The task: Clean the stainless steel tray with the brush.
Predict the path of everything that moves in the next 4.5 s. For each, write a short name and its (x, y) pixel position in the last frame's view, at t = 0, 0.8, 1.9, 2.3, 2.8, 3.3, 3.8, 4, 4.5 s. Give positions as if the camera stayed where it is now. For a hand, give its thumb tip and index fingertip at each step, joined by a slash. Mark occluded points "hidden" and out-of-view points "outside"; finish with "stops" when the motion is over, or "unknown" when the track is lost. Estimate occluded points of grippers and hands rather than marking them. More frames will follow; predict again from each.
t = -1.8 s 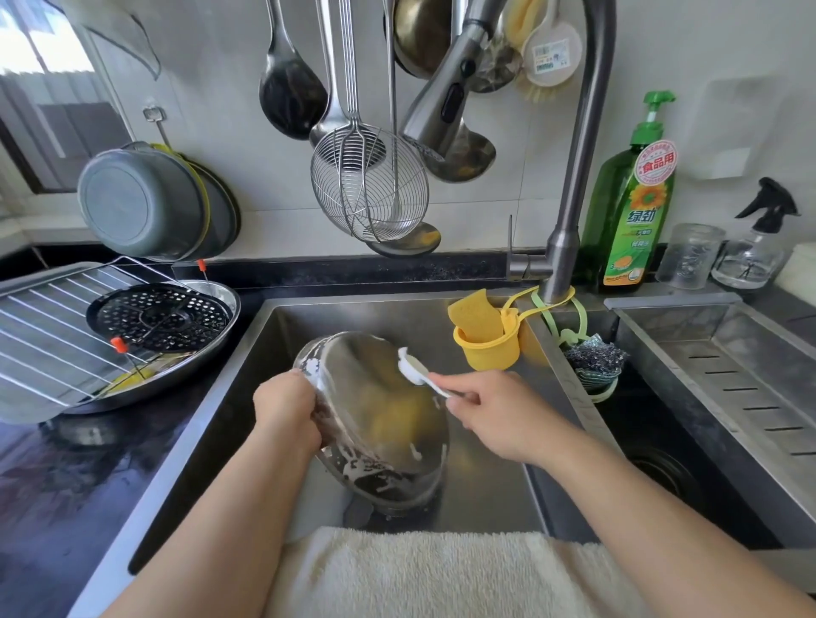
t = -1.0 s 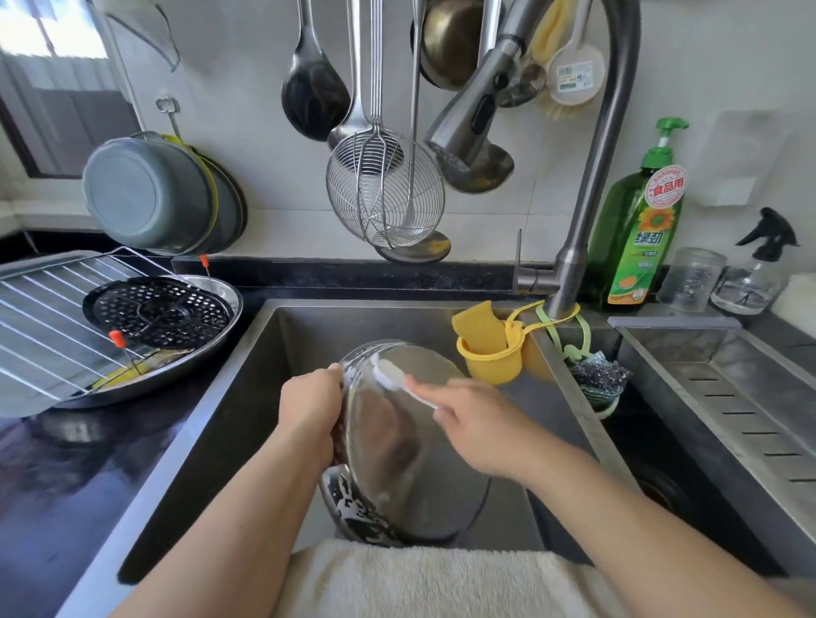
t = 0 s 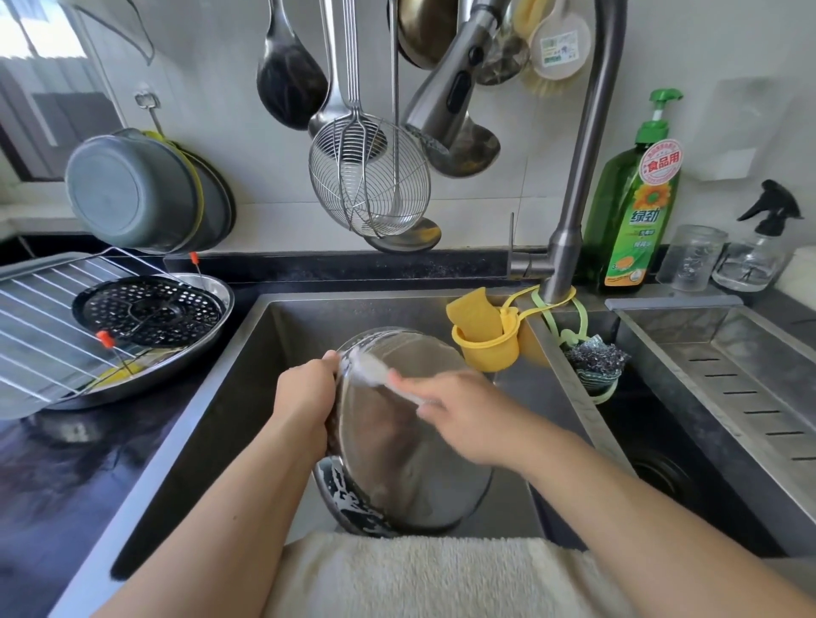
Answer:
round stainless steel tray: (404, 431) (409, 424) (388, 410) (375, 386) (369, 382) (361, 385) (359, 385) (358, 385) (353, 382)
small white dish brush: (380, 376) (389, 377) (391, 389) (378, 412) (397, 409) (428, 404) (453, 386) (439, 401) (432, 398)
left hand: (338, 355)/(341, 372) (337, 362)/(348, 366) (311, 381)/(317, 382) (284, 376)/(296, 375) (280, 369)/(292, 366) (270, 365)/(283, 365) (263, 372)/(281, 369) (263, 373)/(280, 369) (265, 360)/(284, 357)
right hand: (420, 396)/(387, 362) (429, 398)/(395, 367) (424, 410)/(388, 384) (415, 425)/(371, 403) (440, 422)/(398, 397) (466, 423)/(425, 401) (490, 405)/(448, 384) (487, 418)/(441, 399) (474, 425)/(434, 400)

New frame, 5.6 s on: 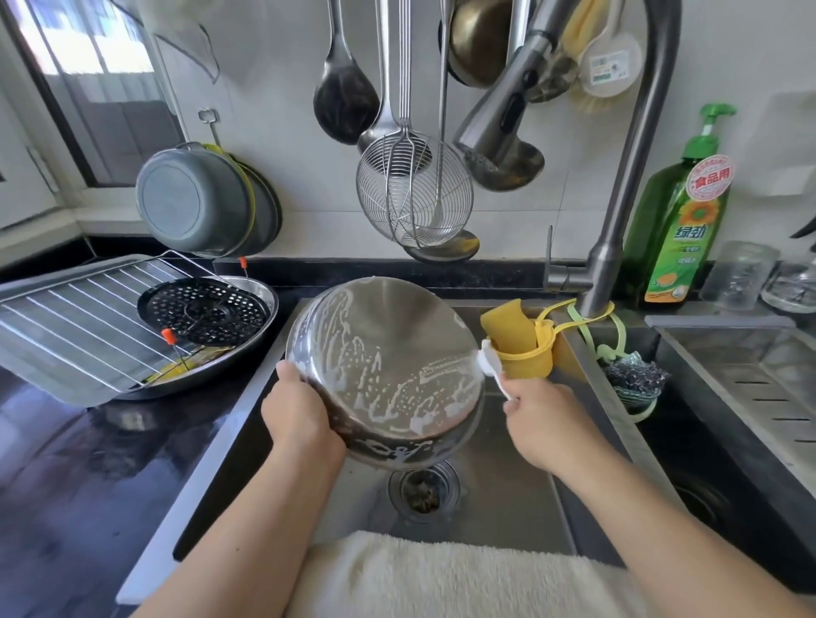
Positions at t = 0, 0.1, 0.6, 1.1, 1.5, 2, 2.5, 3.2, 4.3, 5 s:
round stainless steel tray: (386, 370) (388, 374) (392, 377) (395, 377) (405, 392) (410, 416) (414, 418) (414, 402) (170, 530) (178, 531)
small white dish brush: (493, 367) (444, 379) (471, 374) (407, 390) (454, 369) (431, 388) (426, 383) (446, 347) (142, 482) (203, 393)
left hand: (293, 365)/(322, 370) (300, 363)/(329, 372) (301, 359)/(325, 368) (305, 360)/(333, 366) (320, 358)/(348, 367) (332, 359)/(362, 380) (333, 360)/(361, 376) (331, 348)/(360, 366) (29, 548)/(16, 528) (105, 509)/(156, 474)
right hand: (512, 392)/(497, 365) (468, 408)/(444, 379) (492, 398)/(472, 369) (440, 426)/(414, 384) (476, 401)/(454, 364) (465, 418)/(434, 381) (460, 417)/(431, 378) (477, 384)/(453, 342) (212, 472)/(148, 468) (223, 395)/(230, 385)

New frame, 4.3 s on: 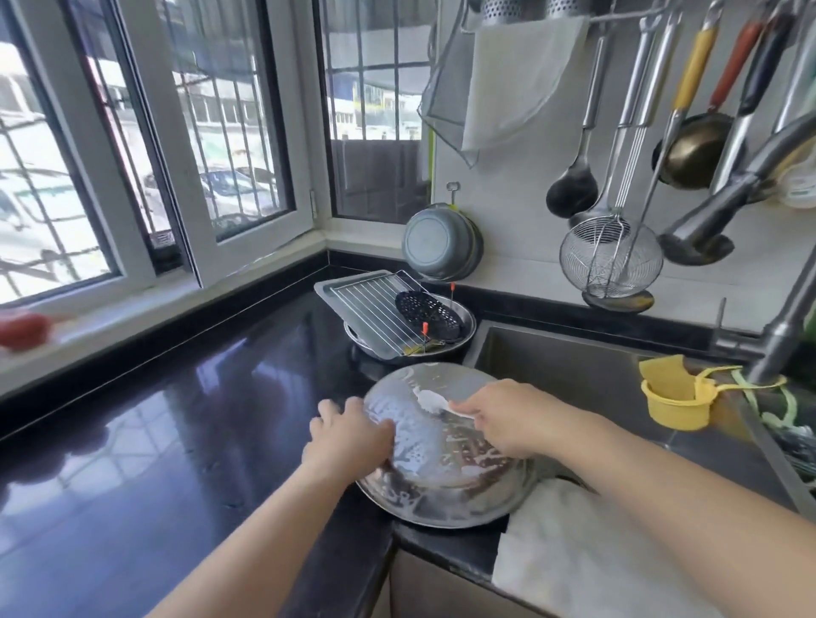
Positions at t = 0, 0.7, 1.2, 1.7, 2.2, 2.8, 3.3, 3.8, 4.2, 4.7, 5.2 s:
small white dish brush: (441, 404) (461, 365) (470, 371) (466, 389) (469, 392) (447, 364) (527, 396) (513, 383) (460, 408) (489, 417) (510, 471)
left hand: (383, 422)/(360, 414) (418, 414)/(433, 406) (429, 416)/(434, 400) (439, 420)/(432, 402) (444, 418)/(418, 390) (442, 420)/(423, 419) (441, 421)/(423, 421) (439, 419)/(422, 420) (439, 420)/(421, 421) (435, 418)/(420, 419) (429, 420)/(420, 420)
right hand: (484, 408)/(441, 398) (480, 368)/(473, 365) (492, 376)/(477, 373) (504, 394)/(484, 385) (505, 394)/(483, 391) (470, 365)/(470, 363) (559, 402)/(535, 400) (541, 394)/(528, 390) (506, 414)/(476, 408) (529, 418)/(500, 416) (556, 501)/(510, 466)

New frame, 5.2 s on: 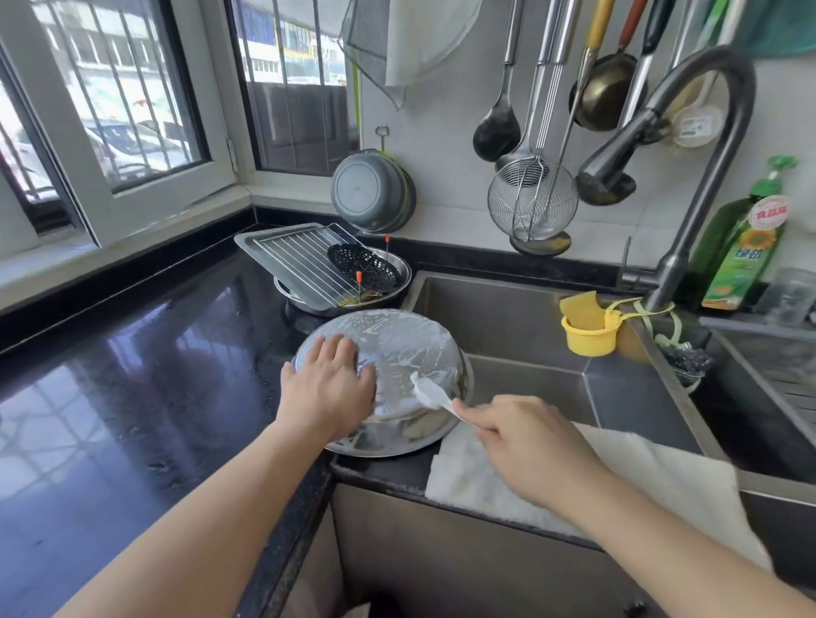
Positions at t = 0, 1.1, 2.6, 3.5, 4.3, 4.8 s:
small white dish brush: (440, 398) (417, 430) (360, 392) (307, 391) (379, 366) (518, 320)
left hand: (364, 362)/(356, 364) (365, 359)/(364, 343) (320, 311)/(342, 355) (304, 285)/(326, 328) (365, 448)/(351, 412) (407, 443)/(459, 367)
right hand: (481, 418)/(441, 393) (468, 435)/(425, 423) (390, 434)/(361, 421) (354, 379)/(330, 380) (410, 369)/(384, 370) (559, 331)/(531, 317)

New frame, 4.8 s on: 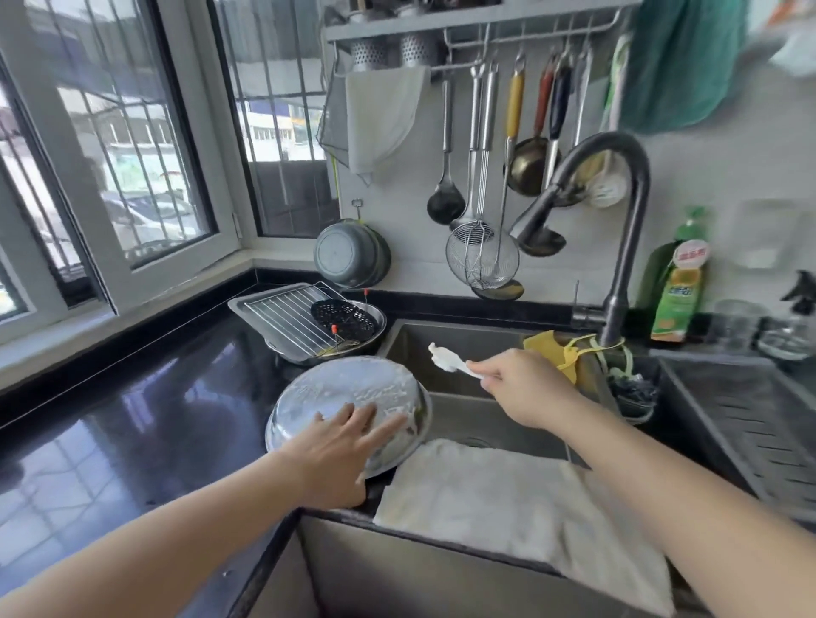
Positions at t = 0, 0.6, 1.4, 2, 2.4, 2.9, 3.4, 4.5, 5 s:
round stainless steel tray: (349, 412) (353, 408) (284, 327) (314, 415) (324, 427) (317, 420) (322, 420) (316, 417) (323, 419)
small white dish brush: (454, 363) (473, 361) (436, 321) (346, 374) (303, 404) (289, 392) (285, 397) (265, 412) (257, 433)
left hand: (363, 476)/(405, 407) (376, 466)/(416, 391) (202, 344)/(210, 340) (248, 462)/(268, 446) (232, 431)/(235, 440) (230, 411)/(228, 402) (235, 404)/(242, 399) stops
right hand: (487, 371)/(466, 360) (503, 375)/(483, 359) (458, 337)/(442, 321) (375, 383)/(353, 372) (336, 406)/(312, 400) (311, 391)/(297, 392) (295, 399)/(293, 397) (288, 410)/(276, 414) (286, 426)/(295, 438)

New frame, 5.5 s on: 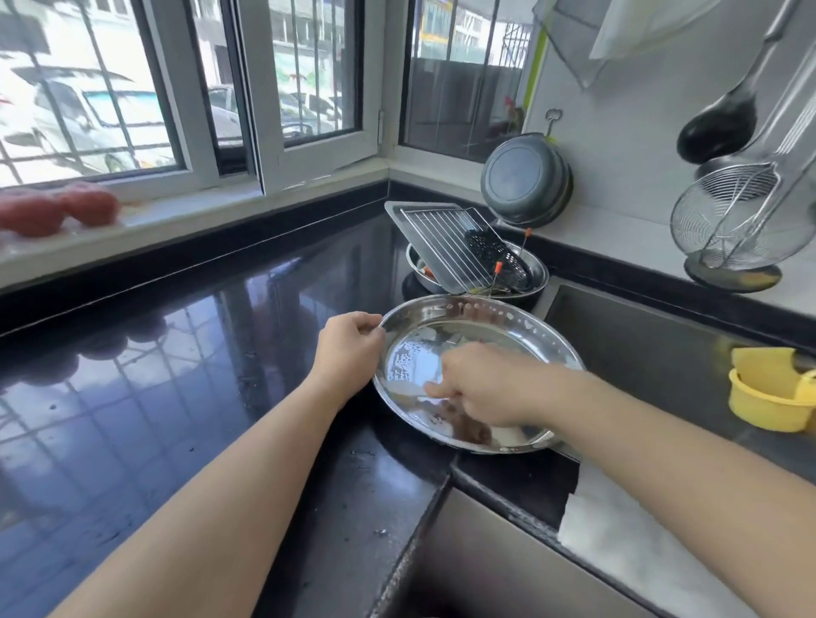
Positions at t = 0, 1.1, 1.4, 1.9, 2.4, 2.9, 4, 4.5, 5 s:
small white dish brush: (414, 390) (459, 343) (448, 332) (474, 324) (493, 328) (483, 335) (462, 349) (503, 334) (507, 344)
right hand: (446, 393)/(460, 413) (492, 350)/(479, 360) (471, 341)/(468, 340) (497, 332)/(495, 323) (519, 331)/(510, 318) (512, 345)/(509, 344) (500, 358)/(478, 361) (533, 346)/(528, 353) (540, 354)/(525, 367)

